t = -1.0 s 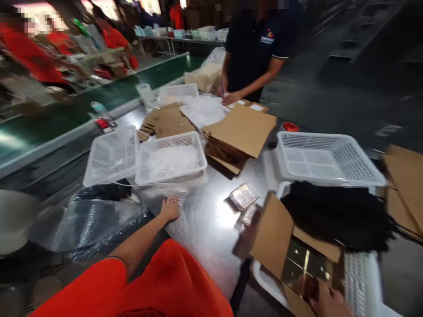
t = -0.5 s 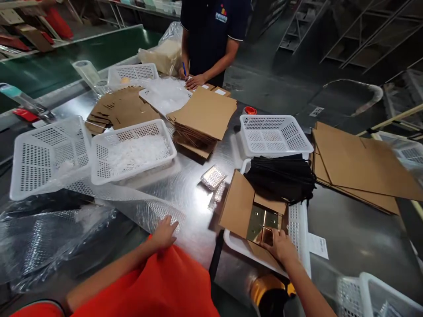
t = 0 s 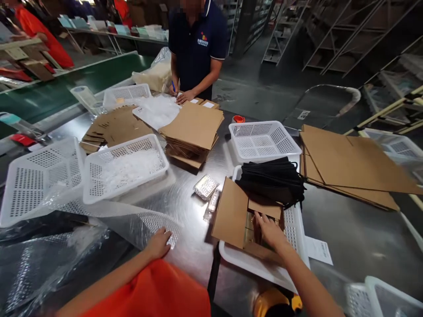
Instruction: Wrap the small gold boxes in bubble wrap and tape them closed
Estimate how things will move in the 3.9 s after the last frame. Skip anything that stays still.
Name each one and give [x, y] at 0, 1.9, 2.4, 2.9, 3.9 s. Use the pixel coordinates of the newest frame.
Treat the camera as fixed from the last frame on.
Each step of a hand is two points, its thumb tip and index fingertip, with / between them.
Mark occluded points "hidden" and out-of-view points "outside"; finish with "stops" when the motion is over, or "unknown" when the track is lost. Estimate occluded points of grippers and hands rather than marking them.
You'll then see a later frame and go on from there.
bubble wrap strip: [139, 225] [140, 223] [135, 222] [132, 220] [118, 219]
left hand: [167, 245]/[171, 237] [173, 246]/[176, 228] [172, 244]/[176, 227] [154, 229]/[159, 216] [150, 231]/[161, 219]
right hand: [268, 230]/[255, 215] [251, 205]/[251, 200] unknown

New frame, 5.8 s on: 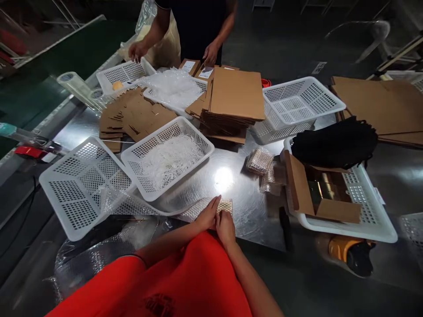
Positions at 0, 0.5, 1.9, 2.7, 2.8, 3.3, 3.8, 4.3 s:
small gold box: [225, 208] [223, 212] [254, 213] [245, 215] [244, 215] [242, 214] [228, 209] [229, 207]
bubble wrap strip: [177, 214] [179, 213] [188, 208] [188, 206] [186, 206] [183, 206] [175, 205] [178, 208]
left hand: [215, 218]/[221, 198] [209, 221]/[221, 210] [242, 219]/[246, 217] unknown
right hand: [219, 214]/[216, 215] [228, 213]/[229, 210] [253, 215]/[259, 219] [242, 216]/[246, 218] [240, 215]/[245, 218] [240, 218]/[241, 216] [225, 213]/[233, 203] [225, 209]/[229, 198]

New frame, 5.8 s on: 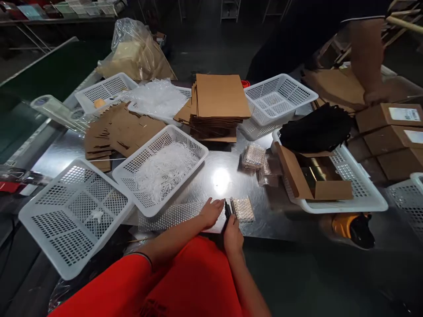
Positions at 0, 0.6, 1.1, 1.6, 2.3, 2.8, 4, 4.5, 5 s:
small gold box: [243, 209] [243, 209] [240, 208] [241, 207] [250, 219] [249, 218] [238, 215] [244, 203] [236, 199]
black utility knife: [227, 212] [271, 233] [279, 220] stops
orange and black tape dispenser: [353, 229] [353, 229] [353, 229] [353, 229] [355, 231] [307, 266] [258, 240] [252, 233] [249, 216]
left hand: [215, 217]/[226, 205] [207, 214]/[217, 203] [229, 209]/[227, 203] [232, 204]/[230, 201] [247, 224]/[250, 221] [247, 226]/[245, 231] [236, 219]/[242, 204] [237, 211]/[245, 197] [237, 211]/[241, 194]
right hand: [232, 224]/[230, 215] [273, 247]/[278, 238] [245, 213]/[245, 204] [242, 213]/[245, 208] [338, 224]/[349, 231] [317, 275]/[310, 283] [267, 246]/[260, 252] [259, 240]/[252, 245] [256, 222]/[249, 230]

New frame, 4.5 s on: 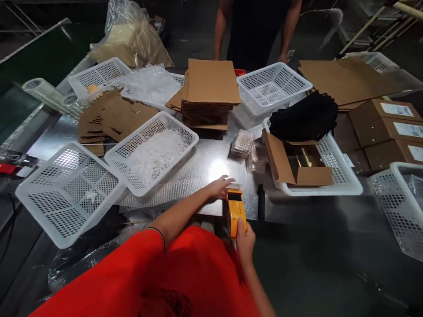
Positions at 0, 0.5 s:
orange and black tape dispenser: [235, 212] [234, 198]
right hand: [240, 217]/[235, 223] [238, 202]/[233, 210]

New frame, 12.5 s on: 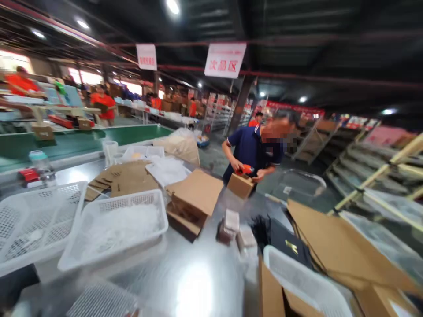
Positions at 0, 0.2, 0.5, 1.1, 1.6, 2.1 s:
bubble wrap strip: [102, 299] [125, 311] outside [106, 314] [106, 310] [109, 313]

